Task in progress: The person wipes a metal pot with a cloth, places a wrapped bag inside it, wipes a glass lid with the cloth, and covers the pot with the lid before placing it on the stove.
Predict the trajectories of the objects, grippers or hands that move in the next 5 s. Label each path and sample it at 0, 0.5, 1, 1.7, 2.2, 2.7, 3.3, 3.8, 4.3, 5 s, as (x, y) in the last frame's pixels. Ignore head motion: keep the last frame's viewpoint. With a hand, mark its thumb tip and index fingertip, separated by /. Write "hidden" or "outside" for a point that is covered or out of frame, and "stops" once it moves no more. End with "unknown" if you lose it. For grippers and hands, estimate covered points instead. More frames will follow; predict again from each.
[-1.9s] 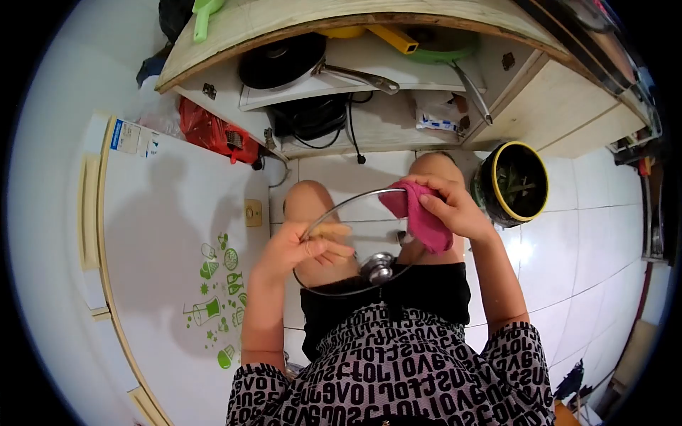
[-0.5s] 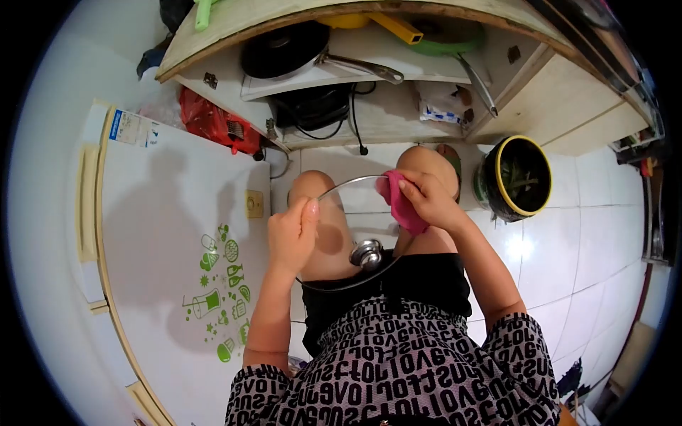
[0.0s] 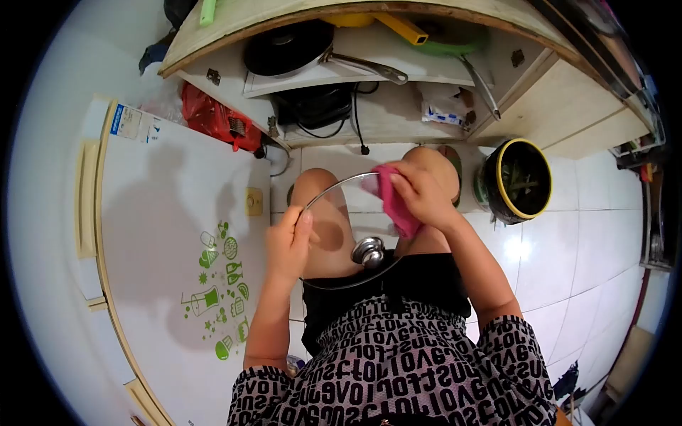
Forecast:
pink cloth: (396, 202) (350, 175) (367, 184) (387, 193) (400, 199) (378, 195) (357, 203) (402, 192) (414, 203) (408, 185)
left hand: (306, 215)/(310, 229) (313, 190)/(321, 206) (308, 201)/(324, 205) (318, 209)/(328, 206) (301, 212)/(317, 208) (320, 220)/(321, 215) (343, 203)/(329, 213) (287, 214)/(294, 231) (314, 193)/(312, 206) (326, 188)/(319, 199)
right hand: (383, 183)/(375, 172) (344, 187)/(334, 175) (363, 185)/(360, 165) (373, 181)/(373, 164) (389, 176)/(387, 177) (368, 178)/(368, 167) (345, 193)/(351, 178) (392, 167)/(394, 163) (409, 181)/(406, 179) (407, 173)/(412, 166)

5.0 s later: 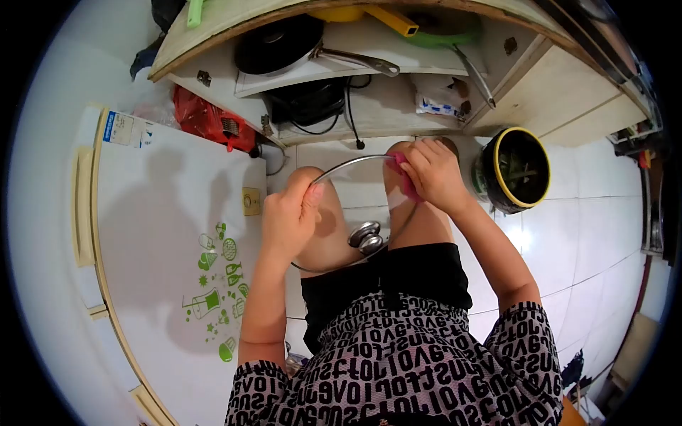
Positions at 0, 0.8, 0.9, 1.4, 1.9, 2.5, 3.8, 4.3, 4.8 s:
glass pot lid with metal knob: (354, 214) (365, 212) (365, 212) (367, 211) (361, 208) (357, 198) (374, 203) (377, 201) (368, 196)
pink cloth: (404, 178) (348, 161) (339, 162) (366, 156) (404, 174) (403, 173) (399, 180) (392, 170) (424, 188)
left hand: (320, 184)/(314, 195) (340, 181)/(329, 180) (339, 183)/(329, 180) (340, 178)/(329, 182) (332, 177)/(322, 184) (290, 194)/(300, 205) (340, 165)/(323, 181) (348, 158)/(328, 174) (333, 158)/(319, 171)
right hand: (402, 165)/(407, 158) (360, 167)/(353, 157) (353, 175)/(349, 165) (373, 160)/(374, 154) (403, 160)/(406, 152) (400, 147)/(398, 140) (397, 155)/(399, 148) (385, 155)/(391, 148) (430, 159)/(423, 156)

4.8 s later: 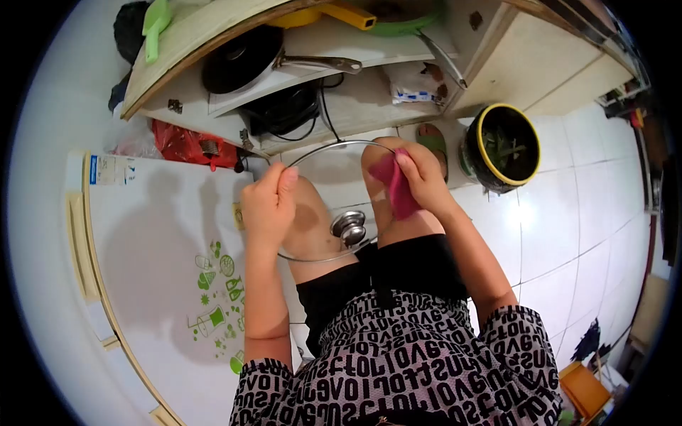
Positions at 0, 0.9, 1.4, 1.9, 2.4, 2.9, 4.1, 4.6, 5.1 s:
glass pot lid with metal knob: (338, 202) (356, 207) (356, 194) (352, 208) (345, 201) (351, 207) (397, 181) (385, 174) (322, 202)
pink cloth: (396, 185) (341, 172) (412, 188) (361, 173) (411, 195) (390, 176) (404, 111) (439, 148) (373, 158)
left hand: (296, 171)/(286, 185) (309, 173)/(302, 177) (287, 193)/(299, 203) (302, 184)/(290, 193) (295, 187)/(283, 197) (329, 179)/(308, 182) (361, 163)/(353, 177) (334, 178)/(322, 190) (283, 198)/(276, 212)
right hand: (398, 155)/(392, 152) (330, 160)/(341, 149) (419, 146)/(408, 150) (345, 158)/(352, 145) (420, 166)/(410, 165) (382, 150)/(381, 139) (381, 170)/(361, 147) (439, 107)/(430, 108) (370, 144)/(373, 128)

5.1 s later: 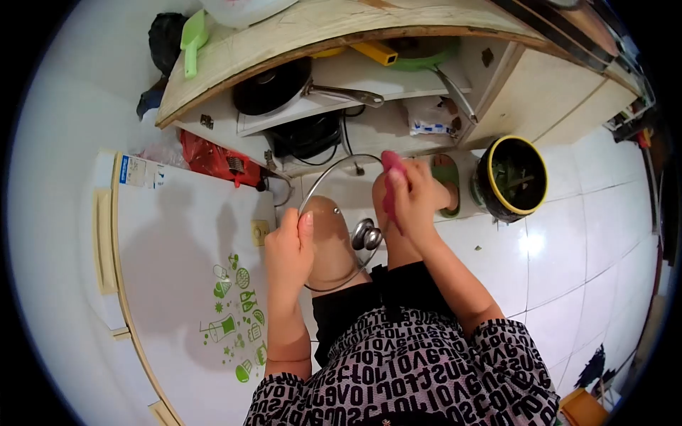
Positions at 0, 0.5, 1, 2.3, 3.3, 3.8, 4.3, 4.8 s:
glass pot lid with metal knob: (344, 223) (334, 226) (338, 230) (333, 231) (378, 246) (380, 250) (384, 251) (386, 252)
pink cloth: (391, 186) (330, 181) (336, 187) (382, 193) (437, 230) (438, 236) (436, 239) (437, 242)
left hand: (311, 217)/(303, 229) (301, 217)/(295, 227) (312, 224)/(304, 232) (295, 231)/(291, 242) (375, 186)/(361, 200) (378, 192)/(360, 205) (386, 194)/(368, 207) (385, 198)/(369, 210)
right hand: (389, 174)/(392, 160) (327, 211)/(316, 195) (335, 217)/(324, 203) (375, 168)/(372, 159) (416, 191)/(416, 193) (420, 194)/(417, 196) (408, 201)/(403, 189) (403, 203)/(404, 191)

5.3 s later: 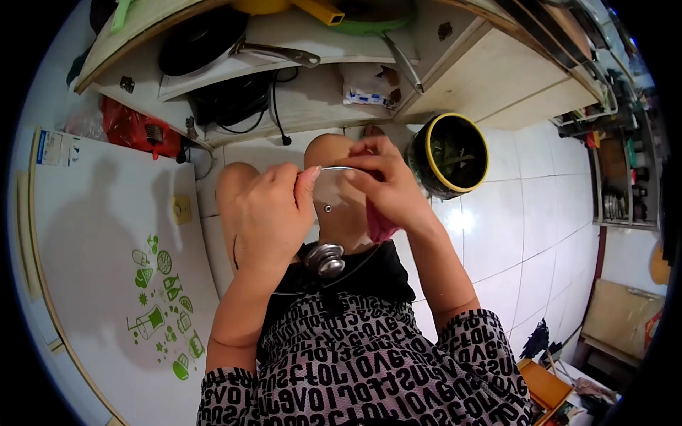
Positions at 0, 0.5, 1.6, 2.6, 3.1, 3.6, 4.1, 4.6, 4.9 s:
glass pot lid with metal knob: (315, 233) (304, 230) (303, 238) (305, 233) (298, 236) (291, 237) (290, 240) (306, 232) (296, 231)
pink cloth: (379, 222) (386, 219) (371, 212) (370, 221) (363, 219) (353, 216) (323, 190) (357, 200) (362, 217)
left hand: (313, 168)/(293, 183) (279, 168)/(263, 191) (278, 177)/(267, 196) (263, 176)/(257, 195) (250, 182)/(245, 203) (235, 188)/(238, 207) (229, 190)/(234, 208) (265, 169)/(259, 184) (243, 179)/(244, 197)
right hand: (350, 176)/(345, 163) (378, 194)/(385, 176) (375, 217)/(370, 201) (370, 230)/(371, 216) (368, 225)/(366, 211) (359, 224)/(357, 212) (331, 201)/(330, 188) (305, 192)/(297, 178) (360, 225)/(361, 213)

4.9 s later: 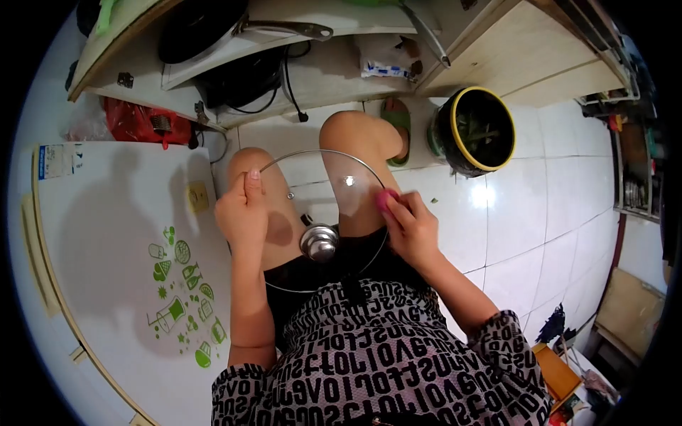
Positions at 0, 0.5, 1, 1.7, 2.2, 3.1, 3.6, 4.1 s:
glass pot lid with metal knob: (315, 220) (331, 229) (333, 228) (344, 227) (351, 239) (368, 214) (321, 211) (316, 229)
pink cloth: (387, 203) (373, 192) (406, 202) (420, 233) (408, 202) (435, 191) (406, 209) (399, 223)
left hand: (255, 169)/(258, 186) (287, 161)/(283, 182) (285, 164)/(279, 186) (311, 162)/(299, 180) (340, 170)/(320, 186) (323, 180)/(313, 182) (264, 167)/(259, 171) (271, 180)/(264, 187)
right hand: (385, 211)/(386, 198) (324, 191)/(315, 172) (410, 207)/(410, 193) (415, 217)/(409, 220) (395, 189)/(398, 188) (419, 157)/(415, 160) (395, 176)/(385, 173) (385, 203)/(385, 203)

